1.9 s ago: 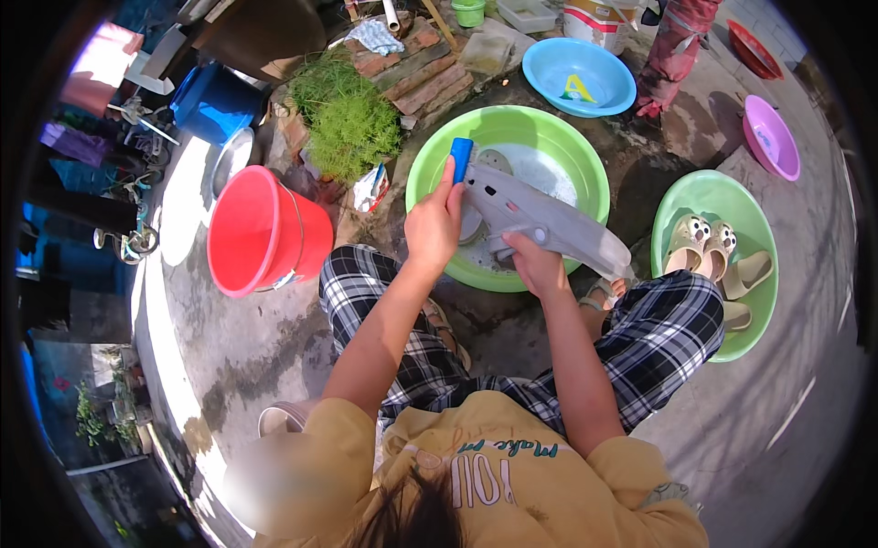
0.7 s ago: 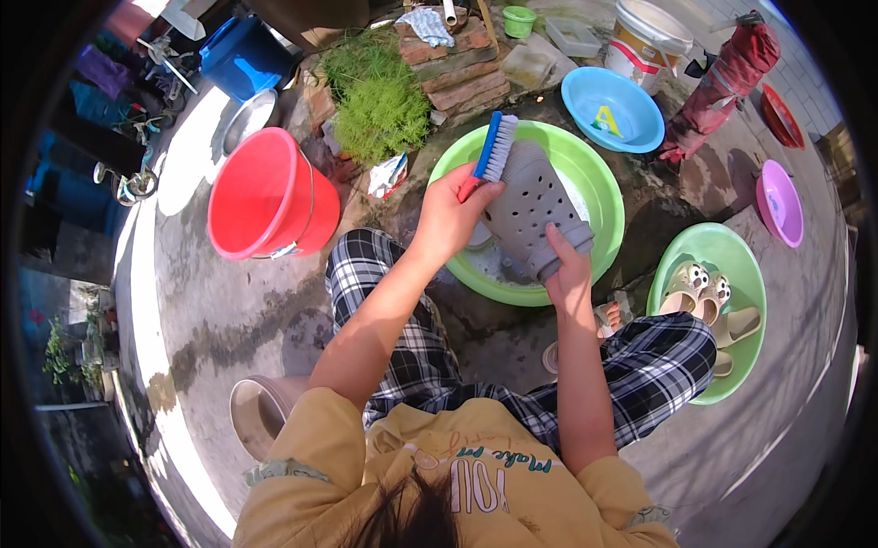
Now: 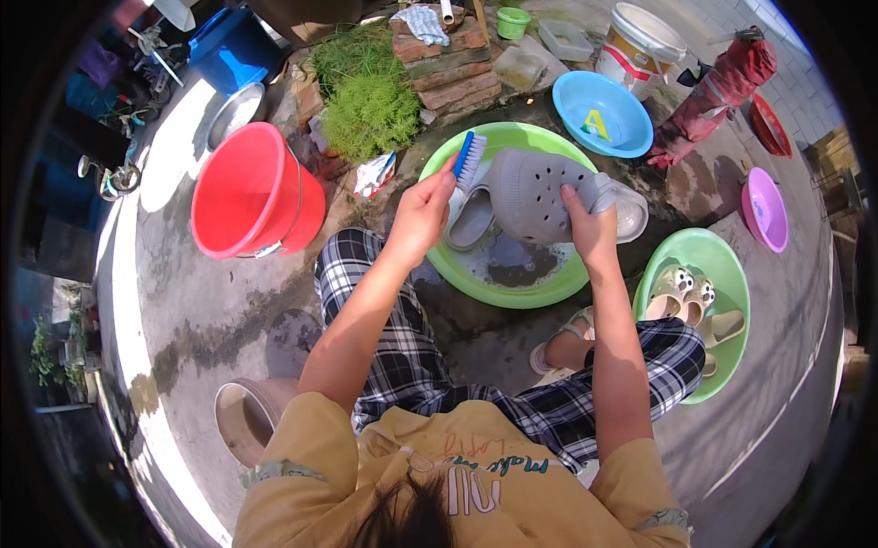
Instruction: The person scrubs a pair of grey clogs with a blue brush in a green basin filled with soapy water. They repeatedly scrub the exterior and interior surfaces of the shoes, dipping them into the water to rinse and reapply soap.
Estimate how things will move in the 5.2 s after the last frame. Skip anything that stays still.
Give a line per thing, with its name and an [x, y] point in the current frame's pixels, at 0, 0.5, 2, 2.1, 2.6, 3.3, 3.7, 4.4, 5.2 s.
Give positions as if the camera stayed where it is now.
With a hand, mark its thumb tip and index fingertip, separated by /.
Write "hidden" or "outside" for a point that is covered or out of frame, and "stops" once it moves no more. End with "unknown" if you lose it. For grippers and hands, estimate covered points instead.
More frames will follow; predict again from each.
blue scrub brush with red handle: [465, 162] [514, 186] [485, 152] [504, 194] [508, 234] [506, 235] [502, 207] [488, 160] [512, 214]
grey clog: [560, 199] [596, 192] [573, 173] [553, 223] [537, 243] [521, 254] [520, 244] [530, 167] [511, 259]
left hand: [452, 178]/[465, 164] [507, 210]/[499, 176] [481, 161]/[474, 152] [499, 210]/[492, 192] [493, 247]/[504, 222] [498, 244]/[488, 248] [496, 220]/[495, 226] [511, 171]/[507, 154] [506, 232]/[500, 225]
right hand: [561, 187]/[564, 180] [567, 174]/[580, 178] [566, 208]/[573, 193] [551, 248]/[559, 234] [531, 253]/[534, 247] [500, 256]/[509, 253] [543, 214]/[537, 227] [562, 187]/[546, 190] [526, 238]/[543, 241]

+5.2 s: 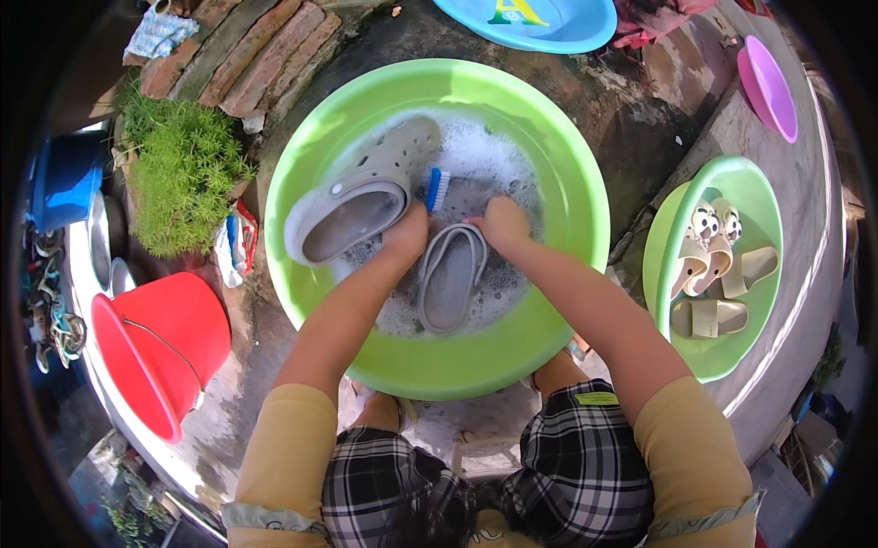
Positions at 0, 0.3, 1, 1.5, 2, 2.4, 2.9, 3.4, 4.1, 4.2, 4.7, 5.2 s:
blue scrub brush with red handle: [435, 190] [428, 173] [452, 194] [477, 218] [462, 153] [470, 150] [471, 160] [438, 170] [455, 240] [434, 230] [456, 112] [441, 181]
grey clog: [456, 260] [466, 251] [491, 242] [502, 242] [466, 255] [462, 257] [477, 252] [472, 261] [511, 216] [506, 215] [480, 205] [482, 222]
left hand: [436, 222]/[423, 213] [435, 209]/[423, 198] [393, 251]/[396, 227] [461, 245]/[455, 214] [468, 178]/[456, 159] [462, 165]/[455, 153] [459, 164]/[471, 166] [424, 179]/[441, 172] [439, 249]/[448, 230] [425, 247]/[427, 227] [454, 161]/[445, 125] [444, 199]/[429, 170]
right hand: [467, 223]/[492, 213] [467, 176]/[497, 177] [501, 197]/[530, 165] [493, 184]/[516, 155] [463, 203]/[494, 166] [460, 212]/[488, 182] [487, 202]/[501, 174] [499, 237]/[489, 173] [525, 233]/[546, 144] [516, 227]/[537, 141] [470, 200]/[481, 120] [454, 198]/[472, 129]

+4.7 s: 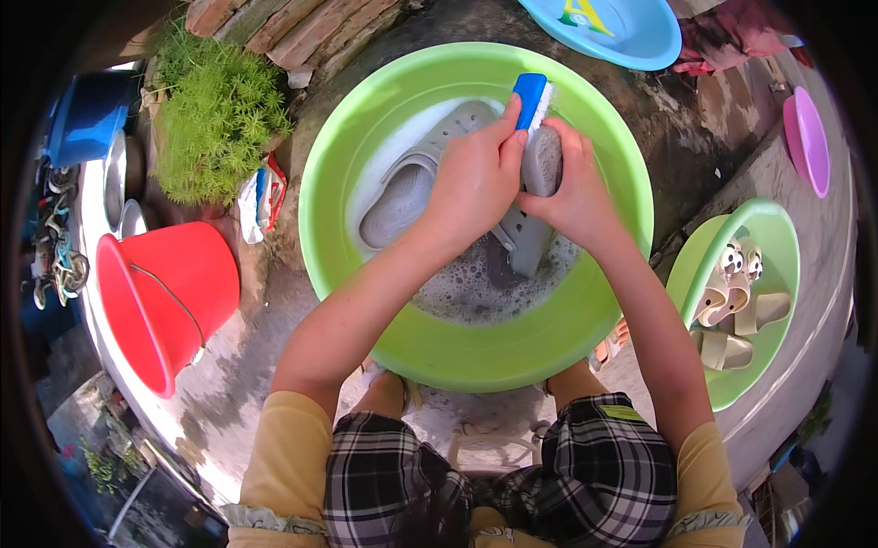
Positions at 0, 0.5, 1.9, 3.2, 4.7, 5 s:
blue scrub brush with red handle: [530, 105] [499, 170] [489, 126] [454, 134] [250, 216] [250, 204]
grey clog: [532, 203] [526, 218] [513, 226] [501, 234] [510, 232] [511, 232]
left hand: [520, 154]/[515, 115] [500, 190]/[487, 157] [492, 167]/[477, 132] [434, 161]/[437, 135] [254, 208]/[247, 216] [259, 202]/[253, 209]
right hand: [523, 195]/[548, 119] [503, 189]/[530, 124] [499, 201]/[519, 132] [509, 236]/[487, 150] [525, 224]/[511, 144] [528, 225]/[515, 145]

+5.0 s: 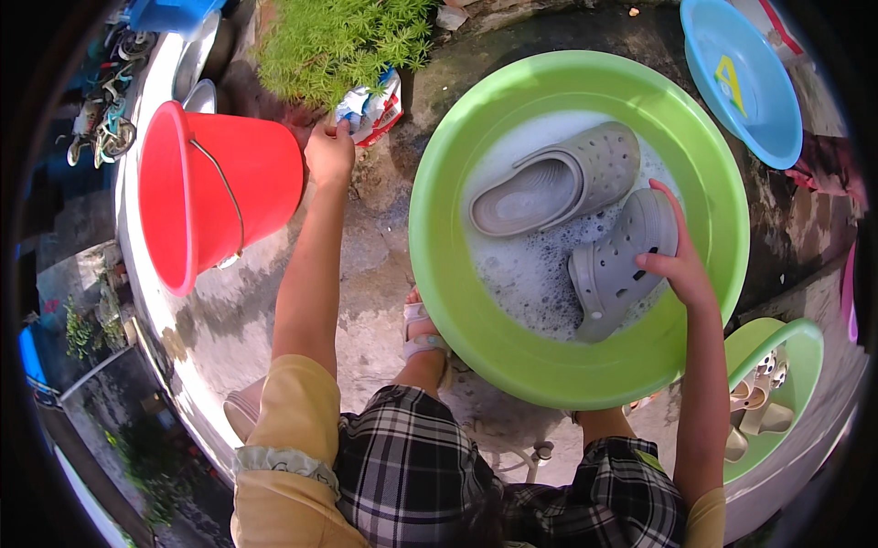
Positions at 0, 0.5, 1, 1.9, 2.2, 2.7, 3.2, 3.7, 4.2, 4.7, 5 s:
blue scrub brush with red handle: [342, 125] [351, 152] [357, 198] [629, 238] [619, 255] [617, 260] [654, 187] [640, 214] [651, 174] [640, 203] [627, 223]
grey clog: [621, 263] [620, 260] [625, 262] [624, 263] [624, 262] [621, 257] [604, 268] [610, 267] [599, 263] [610, 269] [614, 267]
left hand: [353, 126]/[343, 132] [347, 151]/[347, 160] [347, 216]/[363, 219] [603, 280]/[621, 231] [592, 295]/[612, 250] [590, 298]/[614, 257] [628, 218]/[643, 185] [623, 224]/[627, 197] [634, 199]/[631, 172] [619, 231]/[625, 190] [620, 253]/[620, 205]
right hand: [643, 264]/[652, 182] [641, 262]/[650, 181] [658, 262]/[664, 184] [634, 251]/[661, 189] [638, 254]/[660, 190] [637, 258]/[661, 193] [622, 252]/[657, 193] [617, 239]/[653, 191] stops

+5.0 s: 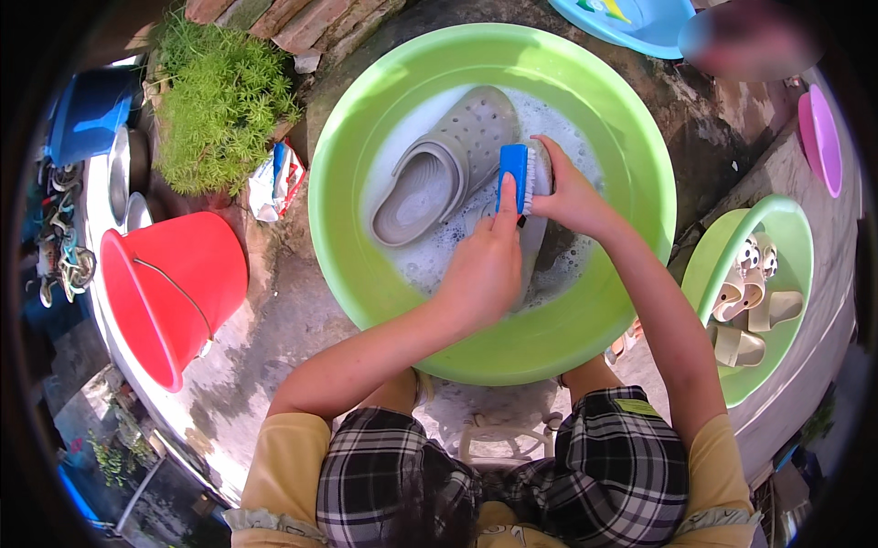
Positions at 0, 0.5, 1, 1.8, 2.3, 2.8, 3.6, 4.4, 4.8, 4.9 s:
blue scrub brush with red handle: [514, 181] [510, 134] [496, 156] [537, 124] [562, 194] [523, 108] [500, 132] [513, 188] [515, 155] [513, 136]
grey clog: [532, 226] [526, 230] [507, 237] [527, 218] [551, 193] [504, 193] [506, 219] [513, 233] [525, 231] [522, 231]
left hand: [516, 213]/[502, 166] [517, 193]/[502, 144] [491, 186]/[491, 156] [526, 167]/[525, 122] [530, 219]/[553, 167] [496, 155]/[504, 103] [484, 174]/[489, 132] [501, 215]/[501, 168] [509, 206]/[501, 157] [510, 197]/[501, 146]
right hand: [517, 204]/[536, 138] [510, 216]/[537, 135] [499, 227]/[517, 141] [517, 197]/[553, 126] [535, 182]/[577, 110] [488, 207]/[516, 119] [498, 220]/[533, 144] [505, 216]/[537, 138] [516, 217]/[538, 142] [514, 218]/[534, 143]

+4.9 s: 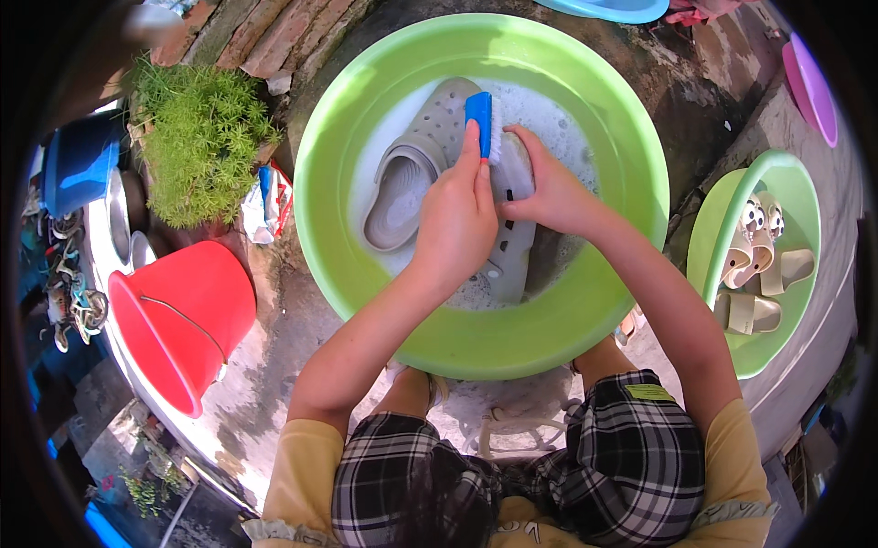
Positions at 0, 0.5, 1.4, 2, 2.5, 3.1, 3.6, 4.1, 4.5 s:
blue scrub brush with red handle: [481, 127] [484, 148] [465, 156] [454, 153] [468, 149] [421, 166] [442, 175] [452, 180] [468, 180]
grey clog: [510, 222] [507, 226] [499, 222] [496, 214] [472, 229] [470, 221] stops
left hand: [488, 190]/[472, 140] [478, 185]/[477, 149] [443, 177]/[470, 135] [439, 174]/[458, 139] [446, 165]/[459, 142] [412, 191]/[430, 150] [406, 198]/[428, 156] [425, 205]/[450, 164] [428, 199]/[454, 159]
right hand: [499, 210]/[510, 130] [501, 223]/[502, 135] [506, 208]/[508, 158] [503, 203]/[502, 156] [478, 217]/[470, 162] [471, 212]/[468, 161] [468, 213]/[465, 156] [466, 222]/[470, 160] [461, 225]/[467, 161]

